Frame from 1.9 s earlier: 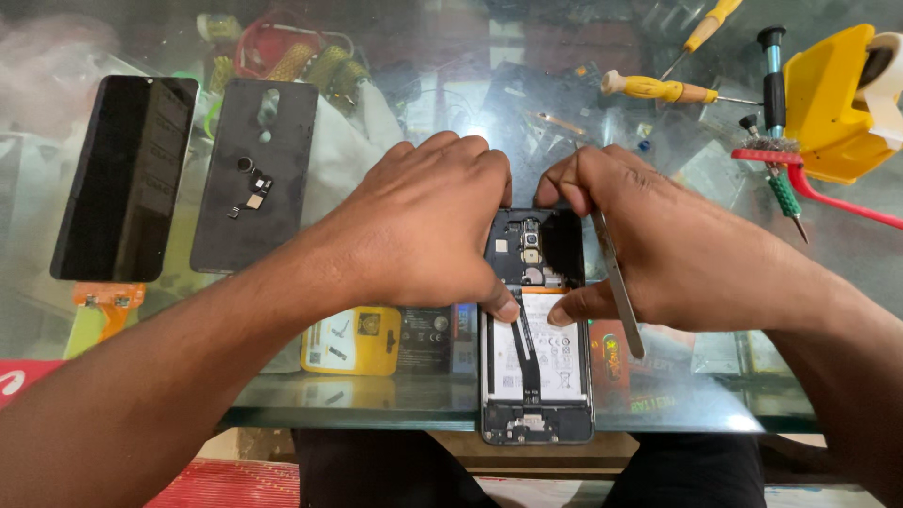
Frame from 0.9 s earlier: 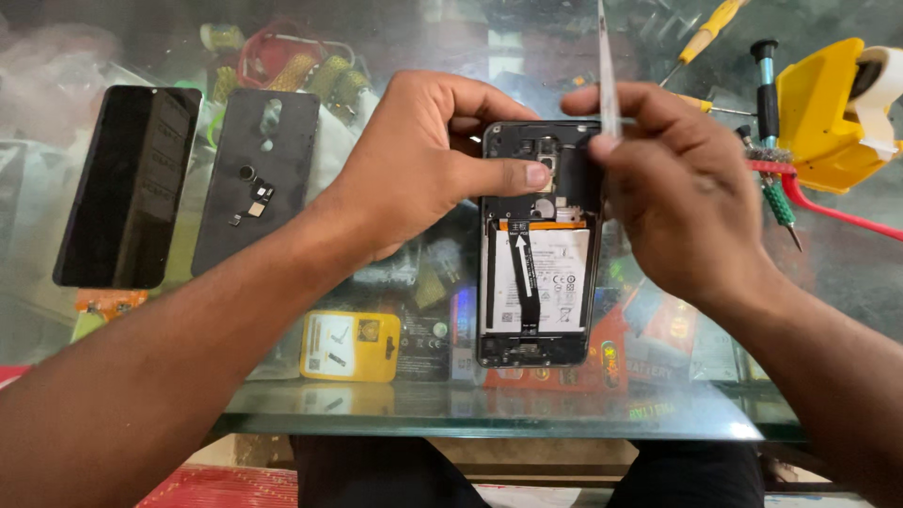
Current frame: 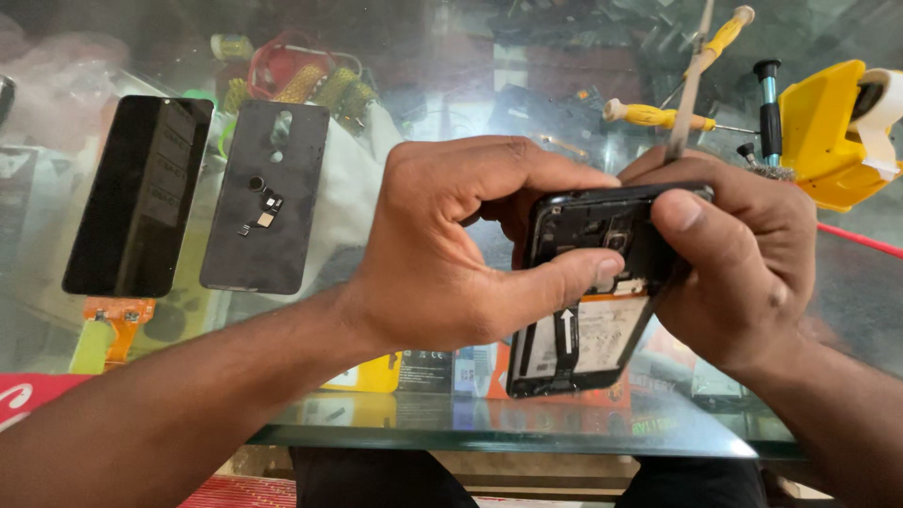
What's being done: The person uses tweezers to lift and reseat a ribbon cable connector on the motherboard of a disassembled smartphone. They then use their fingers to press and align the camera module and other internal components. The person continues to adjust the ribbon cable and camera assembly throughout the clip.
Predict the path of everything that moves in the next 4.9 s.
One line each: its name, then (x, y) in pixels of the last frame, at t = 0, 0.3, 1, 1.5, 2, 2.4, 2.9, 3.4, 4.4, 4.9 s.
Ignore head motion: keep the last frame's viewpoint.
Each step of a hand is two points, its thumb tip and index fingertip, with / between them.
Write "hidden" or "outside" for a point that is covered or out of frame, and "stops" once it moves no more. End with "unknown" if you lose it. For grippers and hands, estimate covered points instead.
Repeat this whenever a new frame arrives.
opened smartphone with exposed battery: (593, 292) (590, 304) (577, 313) (577, 314) (561, 316) (561, 313) (550, 306) (539, 267) stops
metal tweezers: (687, 102) (705, 105) (678, 119) (669, 125) (637, 129) (629, 135) (605, 138) (576, 126) (574, 130) (568, 124)
left hand: (607, 261)/(607, 200) (585, 236)/(568, 249) (592, 250)/(564, 245) (584, 244)/(559, 248) (574, 237)/(547, 242) (575, 228)/(545, 246) (571, 207)/(518, 240) (546, 161)/(519, 201) (551, 163)/(509, 199) (553, 204)/(535, 163)
right hand: (678, 211)/(626, 215) (665, 223)/(630, 222) (655, 224)/(619, 232) (649, 252)/(608, 242) (633, 258)/(589, 231) (616, 277)/(582, 232) (655, 231)/(570, 219) (611, 263)/(563, 221) (624, 281)/(559, 231) (613, 256)/(564, 227)

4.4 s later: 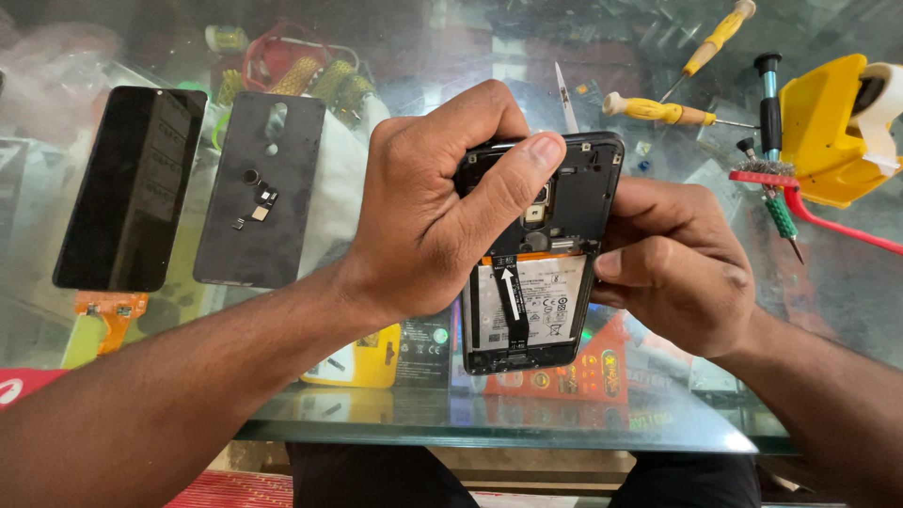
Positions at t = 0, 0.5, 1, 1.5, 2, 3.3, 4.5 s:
opened smartphone with exposed battery: (535, 254) (530, 255) (534, 242) (537, 243) (558, 243) (587, 304) (562, 296)
metal tweezers: (570, 117) (564, 112) (571, 102) (573, 104) (618, 98) (641, 116) (593, 140)
left hand: (547, 146)/(506, 183) (550, 187)/(532, 146) (556, 191)/(549, 133) (539, 176)/(537, 134) (548, 164)/(524, 185) (590, 235)/(558, 242) (571, 195)/(547, 210)
right hand: (620, 267)/(556, 219) (609, 244)/(561, 216) (599, 225)/(561, 211) (592, 211)/(560, 208) (627, 220)/(585, 201) (652, 220)/(609, 236) (654, 221)/(586, 211)

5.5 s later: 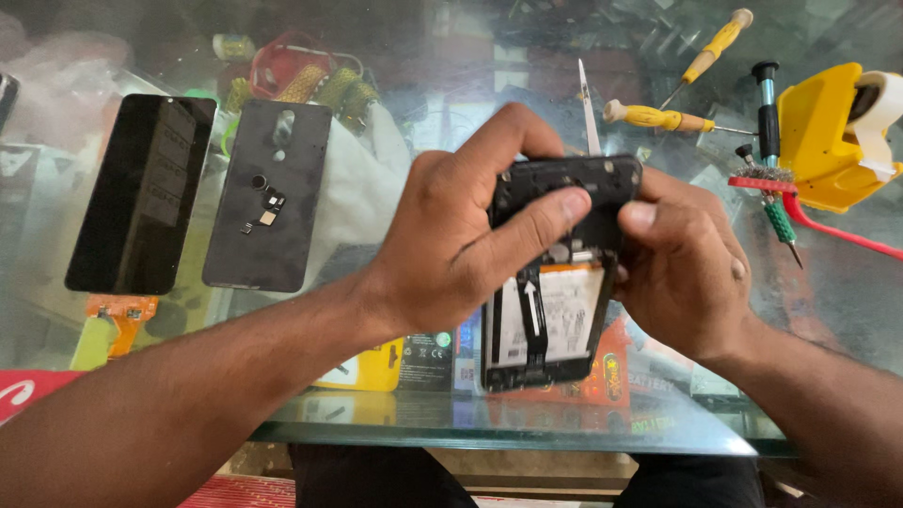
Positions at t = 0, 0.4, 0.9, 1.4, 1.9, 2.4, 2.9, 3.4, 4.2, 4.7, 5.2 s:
opened smartphone with exposed battery: (555, 274) (544, 249) (540, 246) (541, 246) (552, 253) (573, 233) (580, 236) (574, 239) (571, 242) (558, 246) (555, 248)
metal tweezers: (591, 133) (578, 112) (580, 110) (584, 107) (577, 114) (583, 75) (590, 83) (579, 69) (579, 69) (566, 63) (566, 67)
left hand: (575, 199)/(545, 185) (559, 171)/(529, 163) (556, 169)/(524, 163) (558, 170)/(526, 165) (572, 178)/(533, 161) (570, 221)/(599, 108) (582, 222)/(593, 109) (562, 227)/(589, 110) (559, 224)/(579, 120) (549, 227)/(565, 128) (543, 228)/(566, 130)
right hand: (639, 215)/(581, 206) (612, 223)/(564, 201) (618, 253)/(558, 199) (618, 240)/(565, 202) (602, 233)/(567, 208) (630, 194)/(587, 195) (623, 198)/(581, 187) (594, 277)/(570, 181) (606, 255)/(645, 245) (611, 261)/(638, 255) (648, 251)/(573, 208)

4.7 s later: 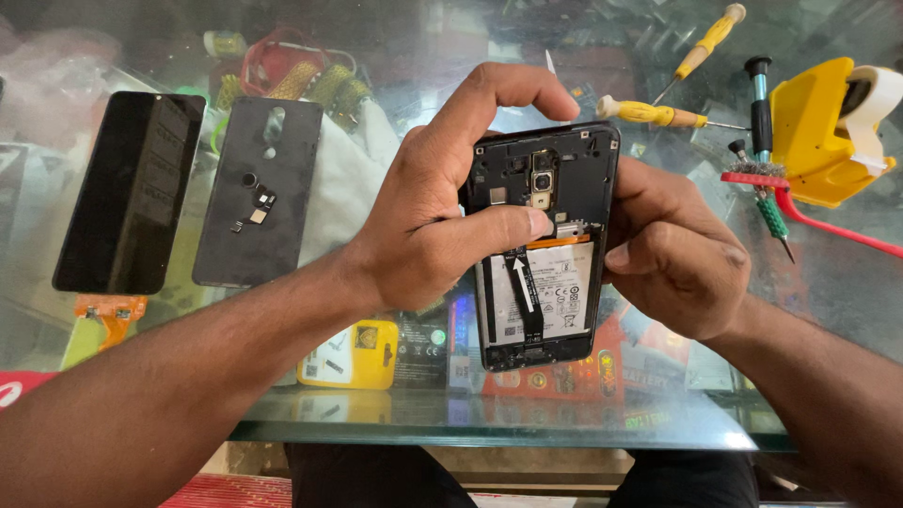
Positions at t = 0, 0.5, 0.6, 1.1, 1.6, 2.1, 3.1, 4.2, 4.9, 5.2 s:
opened smartphone with exposed battery: (542, 246) (540, 247) (539, 245) (540, 245) (538, 244) (533, 247) (528, 250) (539, 252) (532, 257) (532, 288)
metal tweezers: (550, 63) (551, 67) (552, 67) (558, 78) (555, 78) (556, 106) (548, 112) (585, 93) (560, 114) (581, 130)
left hand: (531, 227)/(545, 130) (525, 228)/(547, 131) (524, 228)/(547, 128) (529, 224)/(552, 126) (529, 219)/(552, 119) (513, 144)/(494, 168) (496, 138)/(503, 177) (524, 148)/(522, 177) (521, 166)/(500, 175) (496, 215)/(461, 199)
right hand: (596, 260)/(621, 255) (632, 250)/(560, 208) (628, 244)/(559, 204) (611, 225)/(555, 195) (598, 202)/(552, 187) (590, 201)/(549, 191) (584, 202)/(547, 199) (586, 139)/(553, 160) (554, 190)/(532, 162) (551, 198)/(552, 153)

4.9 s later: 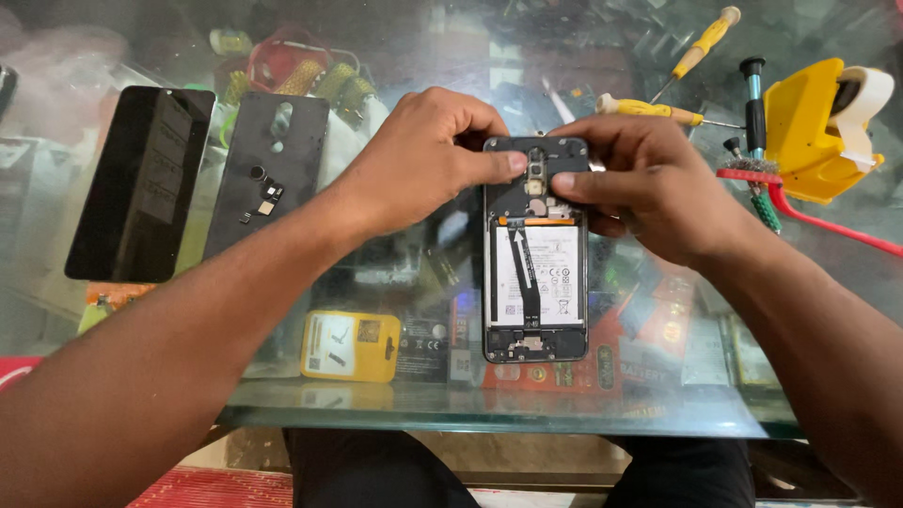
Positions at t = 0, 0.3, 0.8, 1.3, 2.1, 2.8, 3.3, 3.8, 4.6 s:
opened smartphone with exposed battery: (535, 246) (536, 277) (536, 288) (528, 303) (540, 309) (534, 295) stops
metal tweezers: (562, 110) (581, 128) (604, 204) stops
left hand: (526, 156)/(504, 165) (500, 204)/(465, 190) (495, 223)/(452, 205) (494, 232)/(518, 233) (495, 266)/(523, 262) (517, 283)/(553, 282) (532, 287)/(557, 288) (491, 347)/(527, 331) outside/(340, 499)
right hand: (558, 179)/(536, 153) (553, 188)/(555, 145) (564, 218)/(555, 185) (529, 314)/(529, 263) (612, 327)/(587, 295) (679, 462)/(683, 404) (677, 462)/(687, 407) (679, 459)/(687, 405) (676, 454)/(684, 400)

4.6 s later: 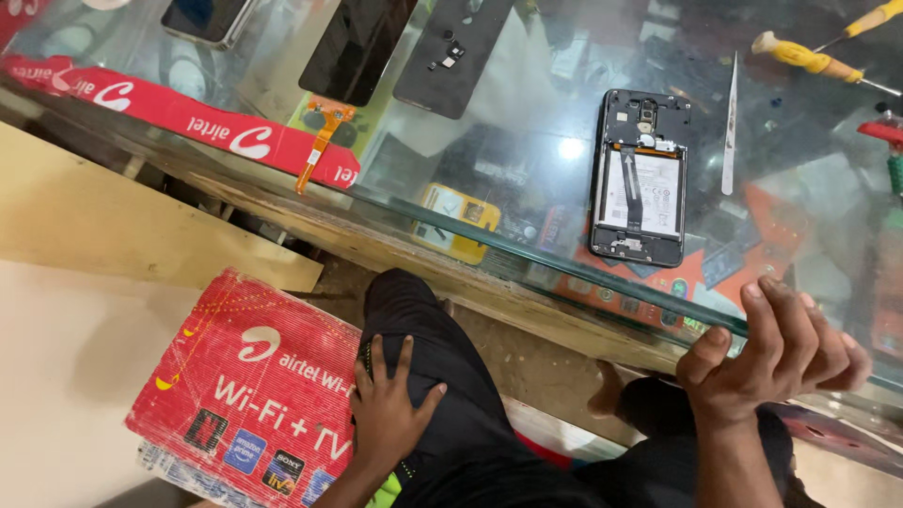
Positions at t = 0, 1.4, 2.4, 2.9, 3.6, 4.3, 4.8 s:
small black flex cable with round sensor: (450, 54) (447, 51) (686, 72) (662, 110) (666, 114) (685, 97) (662, 110)
left hand: (443, 385)/(407, 331) (455, 54)/(438, 57) (675, 43)/(687, 23) (664, 63)/(685, 24) (693, 62)/(709, 17) (674, 55)/(683, 42) (634, 71)/(643, 60)
right hand: (724, 329)/(746, 292) (720, 328)/(746, 288) (718, 66)/(720, 33) (703, 101)/(709, 85) (685, 100)/(703, 84) (701, 81)/(724, 67) (690, 82)/(697, 68)

